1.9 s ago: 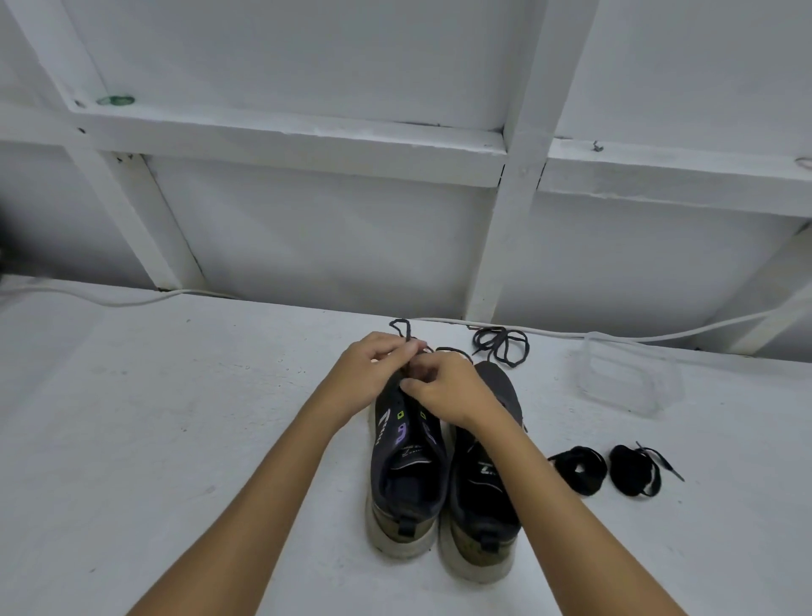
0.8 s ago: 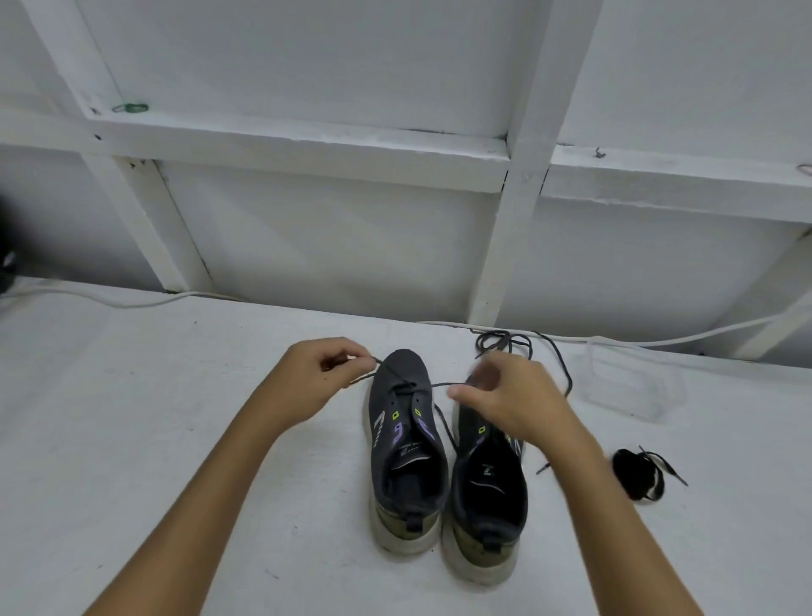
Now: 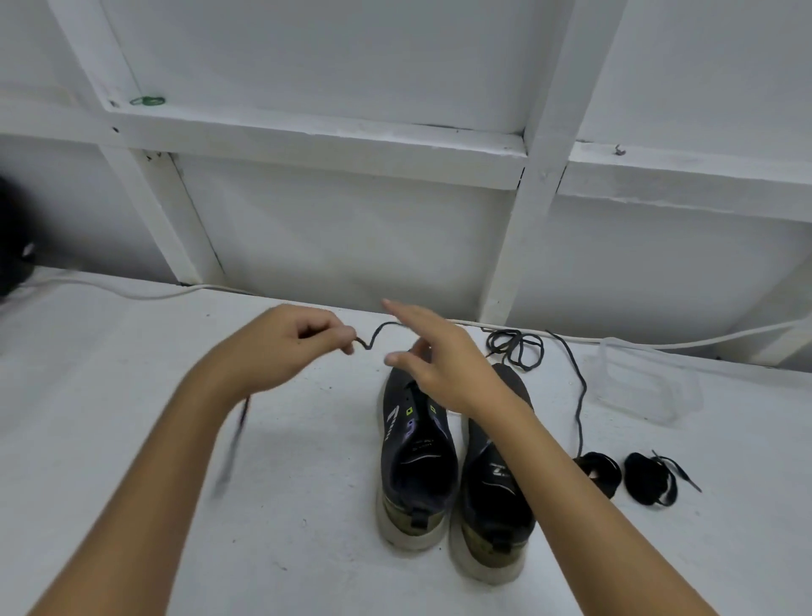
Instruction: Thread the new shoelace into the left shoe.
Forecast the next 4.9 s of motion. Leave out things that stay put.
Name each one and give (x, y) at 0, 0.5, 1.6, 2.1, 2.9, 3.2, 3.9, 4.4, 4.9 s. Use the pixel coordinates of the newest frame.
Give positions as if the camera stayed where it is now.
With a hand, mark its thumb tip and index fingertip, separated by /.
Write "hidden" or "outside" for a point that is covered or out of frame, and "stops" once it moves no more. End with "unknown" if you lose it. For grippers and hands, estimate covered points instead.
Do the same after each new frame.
black sneaker with grey sole: (417, 453) (417, 453) (414, 448) (413, 448) (374, 436) (375, 436) (376, 434) (381, 433) (363, 419)
loose dark shoelace: (376, 333) (377, 350) (397, 342) (388, 343) (356, 365) (358, 365) (396, 362) (392, 356) (385, 359)
left hand: (355, 329)/(355, 351) (371, 334)/(367, 362) (372, 390)/(379, 388) (381, 400)/(388, 394) (348, 380)/(357, 378) (361, 384)/(369, 381) (363, 399)/(367, 384) (378, 399)/(389, 402) (333, 380)/(337, 401)
right hand: (386, 355)/(379, 306) (384, 353)/(384, 367) (410, 397)/(422, 414) (414, 415)/(409, 412) (366, 395)/(360, 385) (379, 392)/(365, 382) (404, 363)/(393, 371) (411, 346)/(399, 355) (399, 349)/(389, 357)

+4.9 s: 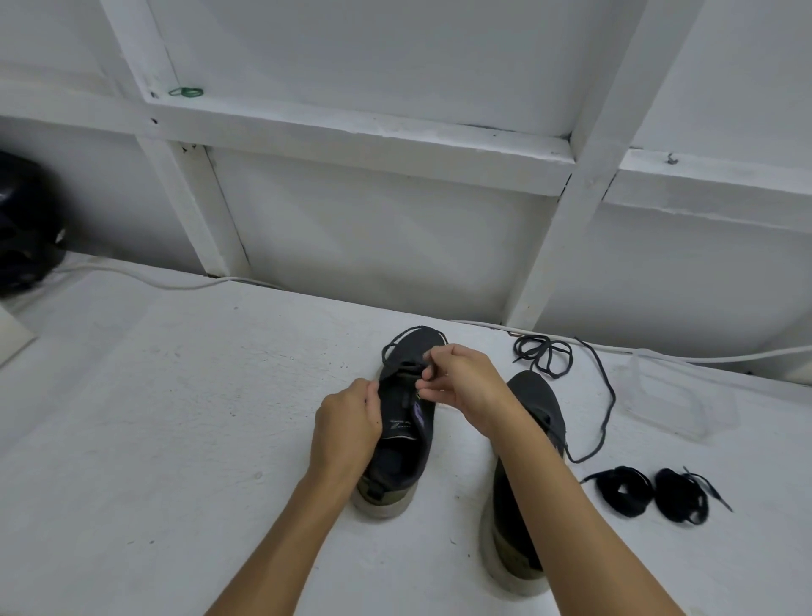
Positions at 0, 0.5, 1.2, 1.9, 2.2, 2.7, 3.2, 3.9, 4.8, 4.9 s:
loose dark shoelace: (419, 365) (403, 367) (418, 375) (428, 387) (409, 378) (417, 360) (360, 355) (434, 386) (435, 370) (431, 354)
left hand: (366, 383)/(369, 404) (379, 389)/(390, 388) (383, 389)/(383, 410) (387, 389)/(385, 404) (389, 393)/(395, 391) (391, 393)/(388, 364) (300, 351)/(310, 361) (428, 381)/(432, 362) (416, 376)/(419, 379) (393, 353)/(398, 362)
right hand: (433, 354)/(422, 362) (412, 362)/(412, 379) (413, 395)/(425, 410) (414, 365)/(437, 376) (409, 382)/(408, 393) (422, 347)/(423, 366) (451, 342)/(456, 337) (479, 406)/(475, 407) (442, 372)/(448, 381) (461, 367)/(463, 384)

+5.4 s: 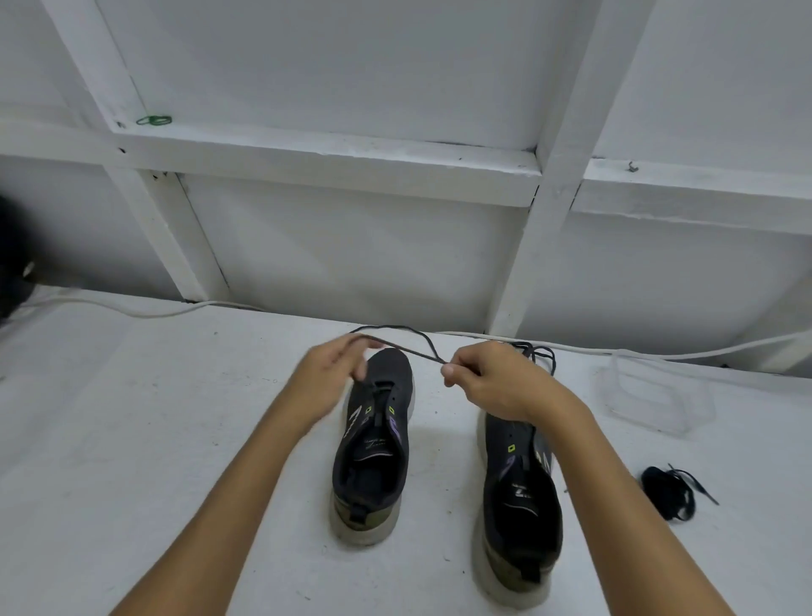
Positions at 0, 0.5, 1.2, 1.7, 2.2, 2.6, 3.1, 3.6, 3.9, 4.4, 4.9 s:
loose dark shoelace: (410, 351) (404, 346) (396, 346) (382, 332) (399, 358) (404, 360) (387, 361) (379, 372) (384, 346) (403, 382) (406, 372)
left hand: (362, 340)/(384, 345) (410, 362)/(422, 361) (406, 373)/(415, 374) (304, 334)/(307, 331) (380, 399)/(388, 397) (388, 400)/(391, 391) (380, 396)/(385, 398) (370, 379)/(377, 389) stops
right hand: (446, 362)/(450, 387) (420, 363)/(424, 387) (421, 370)/(420, 391) (432, 366)/(428, 374) (408, 399)/(401, 395) (406, 391)/(402, 390) (389, 412)/(384, 406) (410, 387)/(401, 410) (418, 378)/(405, 359) (428, 410)/(447, 422) (435, 367)/(432, 365)

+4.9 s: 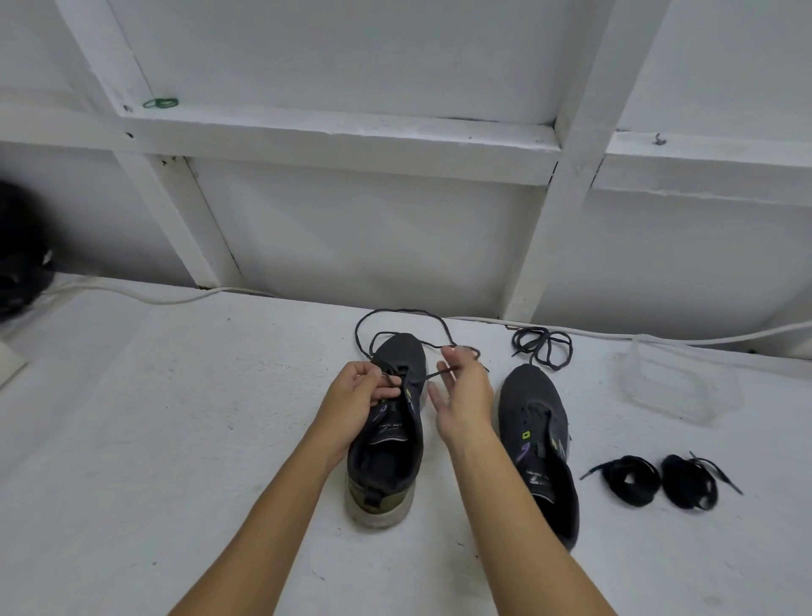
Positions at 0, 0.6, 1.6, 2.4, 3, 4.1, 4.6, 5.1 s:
loose dark shoelace: (419, 358) (424, 344) (415, 353) (400, 367) (393, 360) (383, 320) (404, 334) (393, 324)
left hand: (377, 367)/(385, 374) (386, 371)/(394, 381) (394, 387)/(403, 377) (406, 386)/(395, 391) (386, 367)/(376, 367) (363, 293)/(371, 305) (394, 361)/(382, 377) (384, 338)/(399, 332)
right hand: (448, 353)/(444, 351) (464, 333)/(455, 306) (409, 408)/(422, 394) (424, 406)/(414, 391) (437, 400)/(423, 421) (404, 339)/(393, 359) (427, 343)/(415, 350) (378, 361)/(380, 376)

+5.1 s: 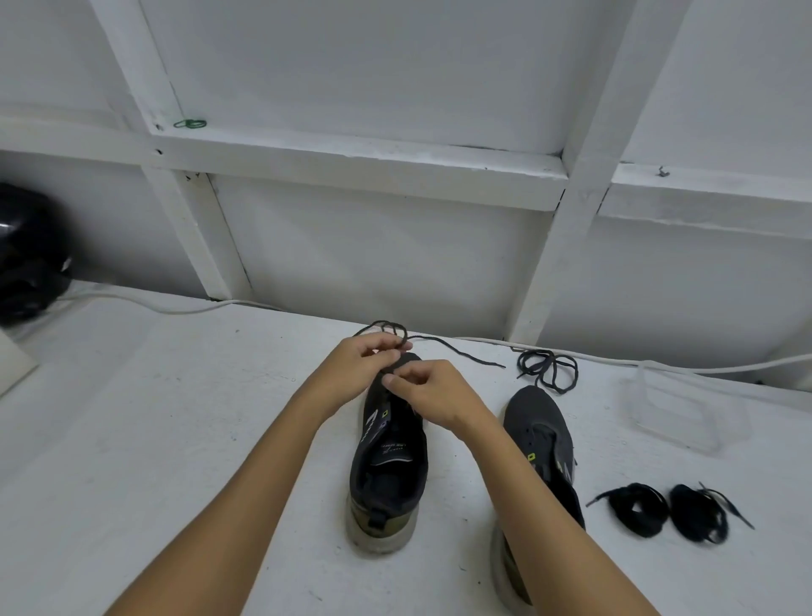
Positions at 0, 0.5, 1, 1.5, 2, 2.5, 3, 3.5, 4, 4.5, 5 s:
loose dark shoelace: (401, 339) (427, 379) (402, 395) (397, 387) (407, 361) (380, 358) (384, 384) (409, 360) (420, 375) (396, 379) (349, 420)
left hand: (392, 353)/(407, 347) (342, 366)/(338, 388) (341, 375)/(340, 392) (378, 365)/(379, 387) (352, 364)/(351, 388) (350, 366)/(354, 389) (334, 401)/(345, 418) (369, 400)/(369, 390) (377, 405)/(374, 395) (379, 404)/(383, 396) (287, 387)/(294, 411)
right hand: (385, 375)/(387, 391) (499, 327)/(498, 342) (537, 396)/(536, 432) (423, 363)/(412, 375) (461, 358)/(449, 365) (403, 355)/(397, 375) (431, 363)/(449, 341) (400, 413)/(388, 410) (388, 417)/(385, 408) (392, 410)/(387, 417) (409, 403)/(403, 409)

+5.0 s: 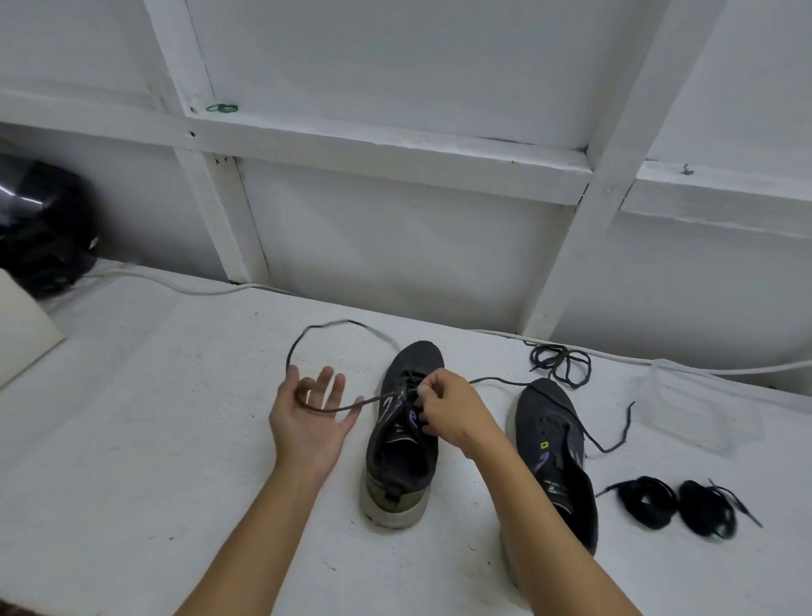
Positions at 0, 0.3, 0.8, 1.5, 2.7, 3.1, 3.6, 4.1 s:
loose dark shoelace: (367, 400) (404, 382) (409, 383) (412, 385) (426, 381) (409, 381) (423, 369) (426, 358)
left hand: (309, 365)/(316, 388) (405, 419)/(396, 393) (394, 398)/(401, 400) (396, 400)/(404, 389) (394, 398)/(400, 420) (394, 398)/(402, 414) (386, 400)/(376, 439) (417, 388)/(411, 366)
right hand: (424, 388)/(419, 393) (435, 369)/(425, 377) (425, 391)/(424, 400) (419, 385)/(429, 392) (449, 338)/(442, 348) (411, 392)/(408, 378) (431, 355)/(429, 370) (428, 350)/(428, 359)

